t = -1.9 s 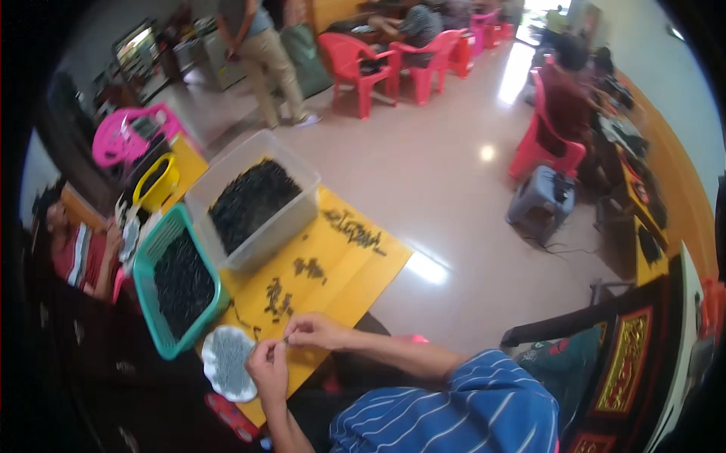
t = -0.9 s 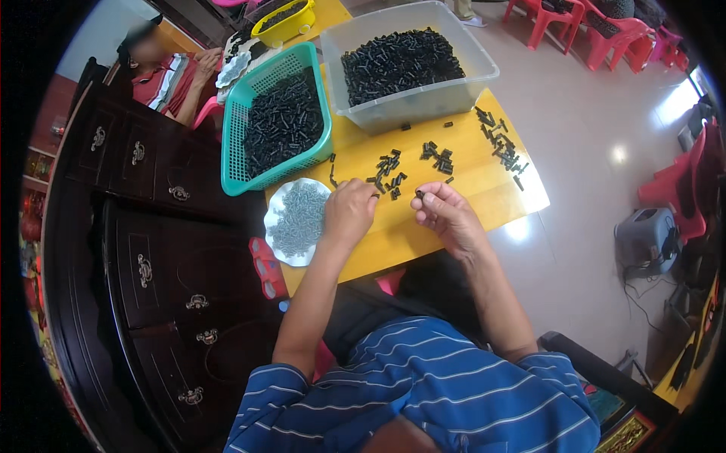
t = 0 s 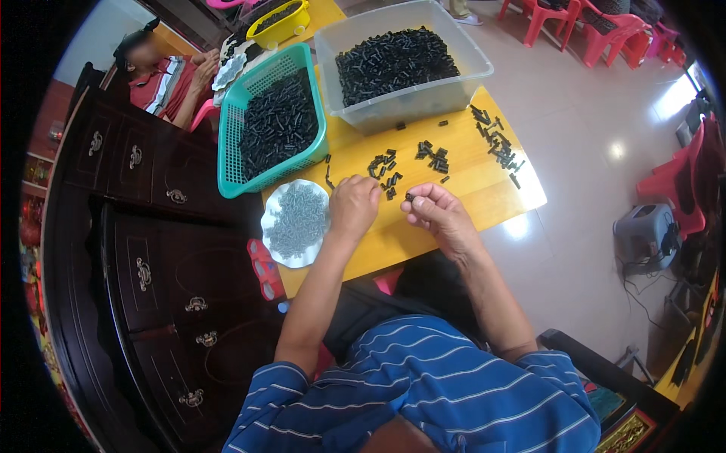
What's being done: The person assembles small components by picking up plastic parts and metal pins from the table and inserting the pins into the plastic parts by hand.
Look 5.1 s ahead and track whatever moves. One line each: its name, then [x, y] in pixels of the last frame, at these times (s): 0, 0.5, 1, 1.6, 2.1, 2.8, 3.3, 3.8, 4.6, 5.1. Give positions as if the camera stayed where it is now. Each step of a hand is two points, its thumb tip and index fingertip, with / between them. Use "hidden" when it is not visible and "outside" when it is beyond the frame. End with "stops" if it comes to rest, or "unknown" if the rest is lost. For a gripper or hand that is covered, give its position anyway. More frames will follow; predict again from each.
black plastic sleeve: [410, 197] [405, 202] [397, 211] [397, 213] [399, 208] [401, 214] [401, 214] [397, 220] hidden hidden
thin black plastic pin: hidden [371, 194] [390, 209] [393, 210] [398, 199] hidden hidden hidden hidden hidden
left hand: [377, 187]/[375, 182] [366, 187]/[368, 184] [383, 205]/[385, 200] [387, 205]/[389, 200] [396, 214]/[397, 181] [400, 218]/[400, 200] [401, 219]/[403, 200] [400, 229]/[403, 206] [360, 180]/[361, 171] [444, 182]/[440, 176]
right hand: [417, 196]/[412, 190] [413, 200]/[407, 195] [403, 210]/[399, 205] [402, 212]/[399, 207] [406, 208]/[400, 203] [410, 203]/[398, 210] [409, 205]/[395, 212] [404, 209]/[391, 219] [388, 230]/[387, 238] [388, 281]/[394, 287]

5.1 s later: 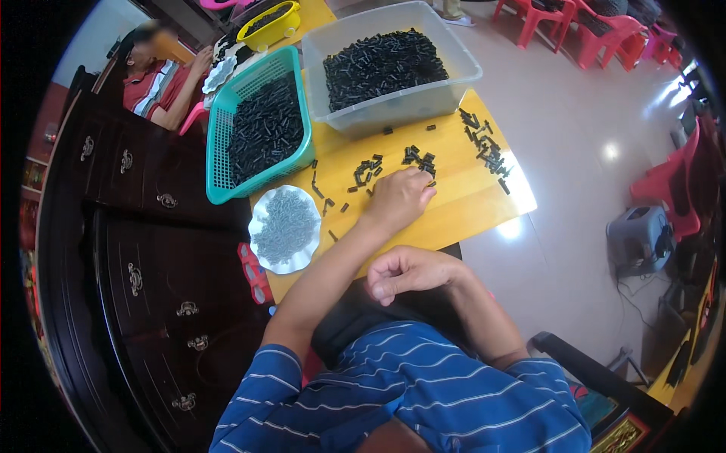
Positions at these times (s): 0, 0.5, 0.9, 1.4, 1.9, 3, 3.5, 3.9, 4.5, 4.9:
left hand: [430, 188]/[426, 182] [406, 202]/[402, 201] [379, 223]/[374, 221] [380, 220]/[375, 212] [381, 254]/[380, 241] [381, 254]/[378, 248] [388, 258]/[385, 247] [384, 260]/[380, 248] [379, 258]/[375, 251] [376, 257]/[374, 248]
right hand: [372, 290]/[379, 295] [372, 279]/[379, 286] [371, 267]/[376, 273] [375, 263]/[383, 269] [293, 234]/[287, 214] [276, 245]/[272, 236] [265, 236]/[268, 225] [266, 236]/[267, 224] [271, 237]/[275, 225] [269, 225]/[273, 214]

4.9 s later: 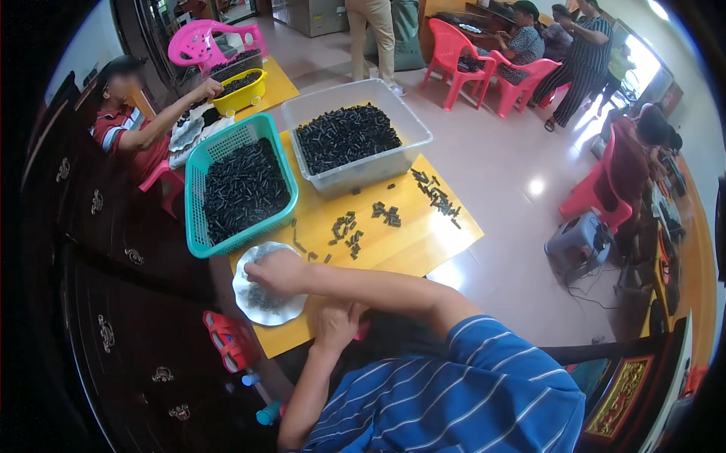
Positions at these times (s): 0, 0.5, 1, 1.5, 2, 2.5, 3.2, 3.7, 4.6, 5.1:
left hand: [359, 300]/[356, 293] [355, 300]/[354, 298] [356, 300]/[354, 299] [355, 300]/[353, 297] [358, 299]/[357, 297] [389, 273]/[385, 265] [385, 263]/[386, 254] [383, 265]/[383, 261] [375, 277]/[377, 271] [357, 263]/[353, 258]
right hand: [255, 279]/[257, 270] [358, 217]/[363, 216] [366, 211]/[370, 213] [367, 211]/[367, 211] [374, 204]/[369, 209] [376, 201]/[359, 206] [405, 208]/[387, 210] [409, 214]/[392, 217] [424, 215]/[409, 218] [428, 216]/[413, 218]

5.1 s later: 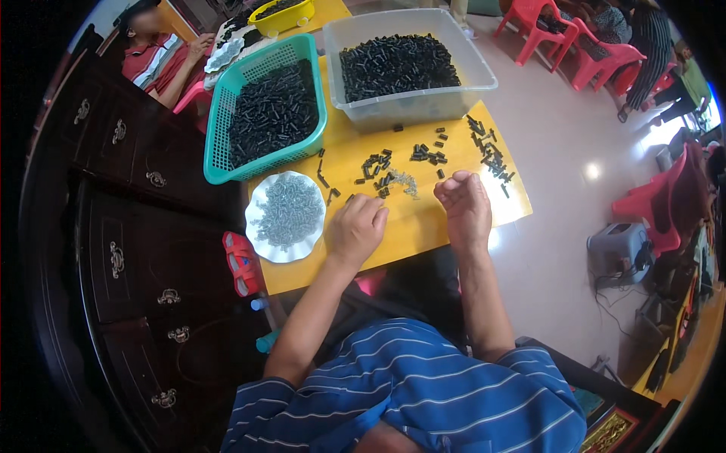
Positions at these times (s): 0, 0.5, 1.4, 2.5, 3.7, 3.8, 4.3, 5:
black plastic sleeve: [440, 173] [440, 173] [446, 172] hidden [450, 193] [449, 193] [435, 198] [418, 210]
thin black plastic pin: hidden hidden hidden hidden hidden hidden [408, 184] [413, 205]
left hand: [384, 209]/[381, 202] [387, 202]/[384, 202] [382, 226]/[381, 223] [395, 209]/[399, 199] [420, 160]/[417, 157] [420, 160]/[416, 157] [401, 183]/[404, 179] [405, 201]/[406, 196]
right hand: [475, 174]/[457, 173] [476, 174]/[458, 174] [444, 171]/[452, 168] [412, 214]/[410, 206] [459, 193]/[452, 187] [458, 193]/[451, 187] [442, 198]/[438, 191] [425, 209]/[423, 206]

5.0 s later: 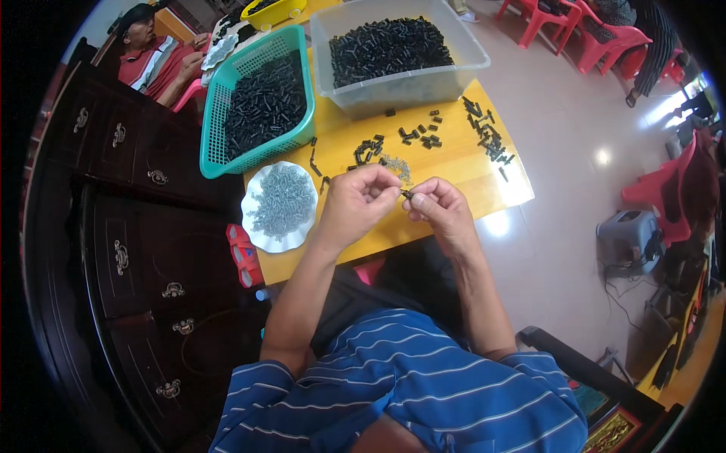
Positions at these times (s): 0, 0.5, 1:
left hand: [394, 187]/[395, 182] [398, 188]/[399, 184] [407, 203]/[411, 172]

